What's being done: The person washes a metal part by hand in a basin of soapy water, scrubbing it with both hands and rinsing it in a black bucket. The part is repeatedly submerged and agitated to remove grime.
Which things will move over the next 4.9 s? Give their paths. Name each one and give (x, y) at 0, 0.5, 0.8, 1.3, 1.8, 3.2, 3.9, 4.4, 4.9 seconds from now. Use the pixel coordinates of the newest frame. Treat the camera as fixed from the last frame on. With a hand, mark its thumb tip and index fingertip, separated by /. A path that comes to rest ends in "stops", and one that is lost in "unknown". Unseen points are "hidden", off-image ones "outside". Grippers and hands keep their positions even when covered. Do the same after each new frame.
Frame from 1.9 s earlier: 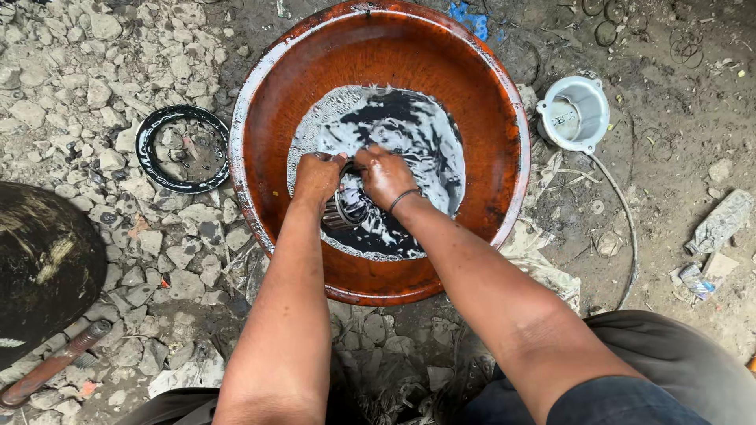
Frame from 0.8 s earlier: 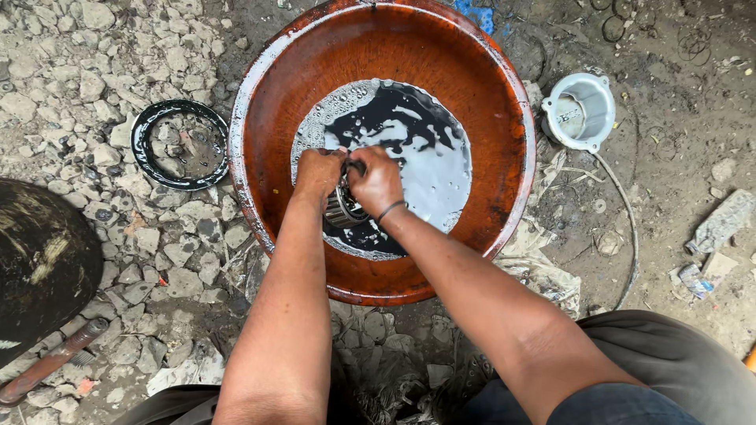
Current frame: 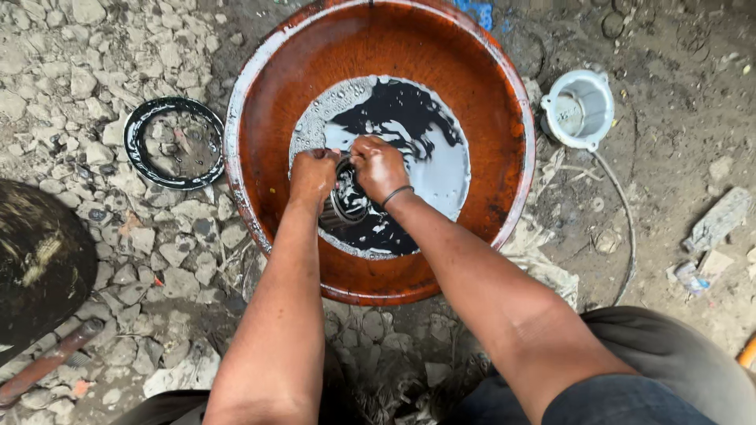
left hand: (337, 149)/(340, 159) (342, 151)/(334, 158) (340, 150)/(334, 157) (339, 148)/(332, 152) (331, 150)/(333, 154) (321, 162)/(322, 161) (331, 162)/(333, 163) (324, 173)/(323, 173) (326, 171)/(326, 177)
right hand: (357, 154)/(357, 154) (371, 173)/(364, 166) (377, 186)/(373, 186) (381, 187)/(375, 181) (358, 217)/(350, 207) (332, 221)/(340, 215) (345, 168)/(345, 171) (361, 162)/(363, 164) (351, 197)/(347, 195)

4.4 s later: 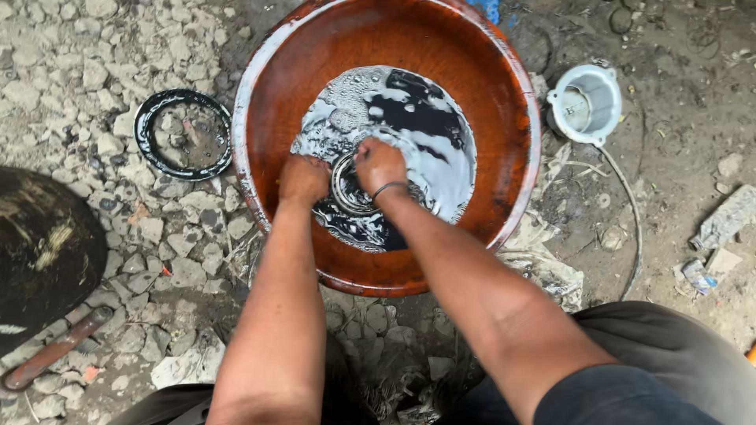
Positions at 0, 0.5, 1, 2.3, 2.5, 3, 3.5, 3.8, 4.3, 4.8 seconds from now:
metal roller bearing: (354, 184) (340, 192) (365, 174) (357, 182) (356, 198) (348, 185) (351, 166) (387, 172) (346, 168) (346, 177)
small dark scrubbing rag: hidden hidden hidden hidden hidden (338, 158) (383, 189) (406, 175) (424, 135) (405, 140)
left hand: (323, 164)/(322, 165) (325, 163)/(325, 169) (338, 149)/(328, 163) (339, 177)/(325, 165) (339, 170)/(319, 156) (344, 172)/(332, 156) (363, 138)/(341, 118) (391, 142)/(369, 130) (347, 162)/(336, 154) (338, 164)/(327, 151)
right hand: (360, 153)/(362, 156) (349, 188)/(346, 186) (348, 178)/(351, 179) (378, 161)/(380, 149) (347, 165)/(341, 157) (361, 164)/(355, 159) (390, 177)/(387, 175) (413, 187)/(411, 151) (427, 153)/(435, 119) (412, 162)/(398, 129)

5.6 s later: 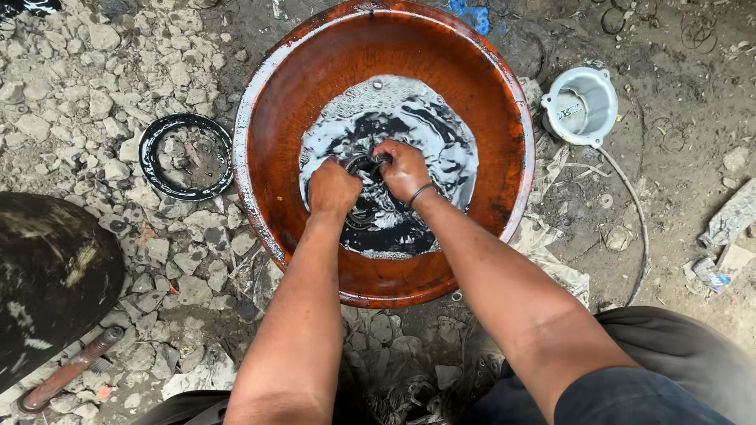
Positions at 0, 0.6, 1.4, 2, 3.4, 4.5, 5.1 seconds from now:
small dark scrubbing rag: (380, 162) (363, 162) (355, 169) (373, 167) hidden (349, 191) (369, 158)
left hand: (351, 178)/(338, 169) (348, 178)/(338, 172) (352, 183)/(341, 175) (346, 184)/(334, 171) (355, 165)/(341, 173) (341, 170)/(354, 175) (340, 171)/(353, 175)
right hand: (387, 166)/(377, 154) (373, 171)/(370, 162) (378, 165)/(375, 166) (382, 172)/(382, 166) (375, 227)/(374, 223) (360, 174)/(358, 168) (378, 150)/(381, 150)

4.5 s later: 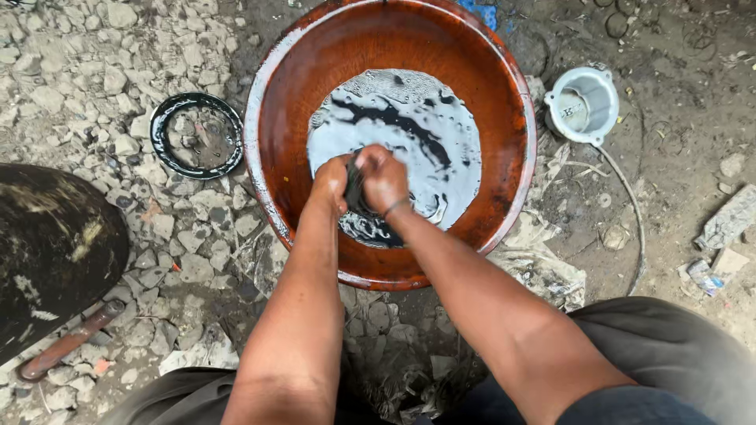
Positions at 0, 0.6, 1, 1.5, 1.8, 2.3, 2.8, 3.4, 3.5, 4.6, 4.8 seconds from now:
metal roller bearing: (358, 189) (369, 186) (372, 185) (368, 183) (375, 185) (369, 187) (376, 180) (350, 177) (349, 181) (362, 189) (368, 190)
small dark scrubbing rag: (354, 179) (374, 148) hidden hidden hidden hidden hidden hidden hidden hidden hidden
left hand: (347, 159)/(360, 165) (346, 160)/(359, 165) (339, 160)/(355, 163) (341, 159)/(354, 163) (346, 159)/(357, 167) (348, 155)/(355, 167) (359, 143)/(361, 162) (363, 159)/(359, 161) (367, 167)/(358, 165) (358, 181)/(343, 160) (347, 165)/(331, 179)
right hand: (365, 162)/(363, 156) (383, 139)/(386, 140) (417, 171)/(414, 143) (400, 173)/(391, 148) (382, 161)/(372, 151) (385, 165)/(380, 154) (391, 200)/(399, 188) (426, 137)/(441, 120) (403, 165)/(421, 142) (359, 143)/(370, 133) (364, 136)/(370, 144)

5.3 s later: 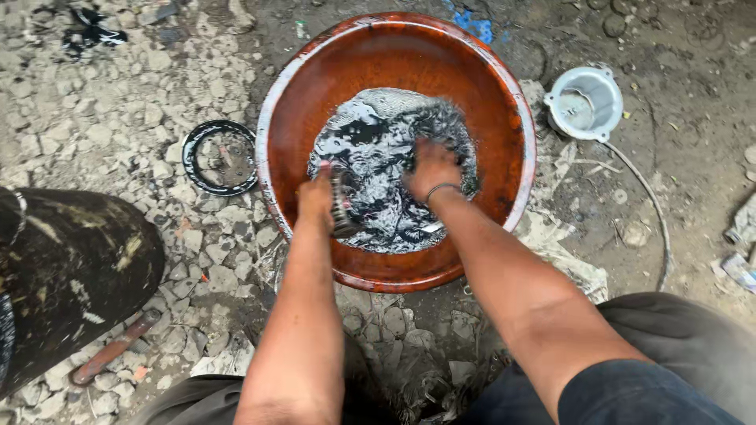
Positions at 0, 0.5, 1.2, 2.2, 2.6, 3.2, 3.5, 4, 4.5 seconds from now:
metal roller bearing: (340, 201) (364, 186) (356, 149) (270, 140) (369, 169) (363, 149) (363, 125) (364, 158) (361, 169)
left hand: (328, 164)/(339, 180) (325, 153)/(338, 168) (311, 136)/(328, 133) (237, 149)/(218, 164) (339, 119)/(329, 125) (339, 127)/(327, 112) (348, 106)/(324, 89) (347, 145)/(332, 140) (338, 151)/(324, 141)
right hand: (410, 174)/(421, 151) (425, 178)/(418, 161) (365, 138)/(364, 135) (262, 118)/(261, 113) (376, 101)/(371, 93) (380, 122)/(382, 123) (372, 114)/(370, 96) (369, 143)/(372, 134) (366, 149)/(369, 141)

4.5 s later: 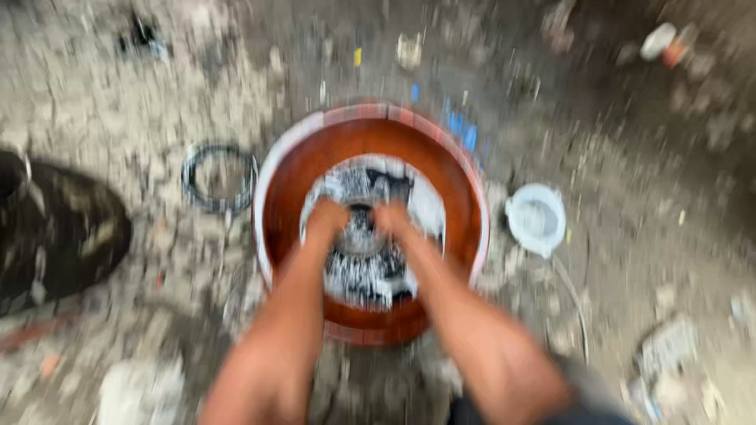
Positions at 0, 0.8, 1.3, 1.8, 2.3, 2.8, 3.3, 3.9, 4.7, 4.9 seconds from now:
metal roller bearing: (360, 229) outside hidden hidden hidden hidden hidden hidden hidden hidden
black seal ring: (220, 177) (220, 177) (220, 177) (220, 177) (220, 177) (242, 148) (204, 82) (203, 29) outside outside
small dark scrubbing rag: hidden hidden (421, 211) (415, 200) (416, 197) (416, 186) hidden hidden hidden hidden
right hand: (369, 214)/(374, 208) (406, 215)/(403, 219) (424, 219)/(422, 222) (401, 228)/(416, 202) (407, 222)/(418, 209) (411, 201)/(416, 202) (394, 192)/(399, 194) (390, 168)/(391, 170) (126, 100)/(167, 80) outside

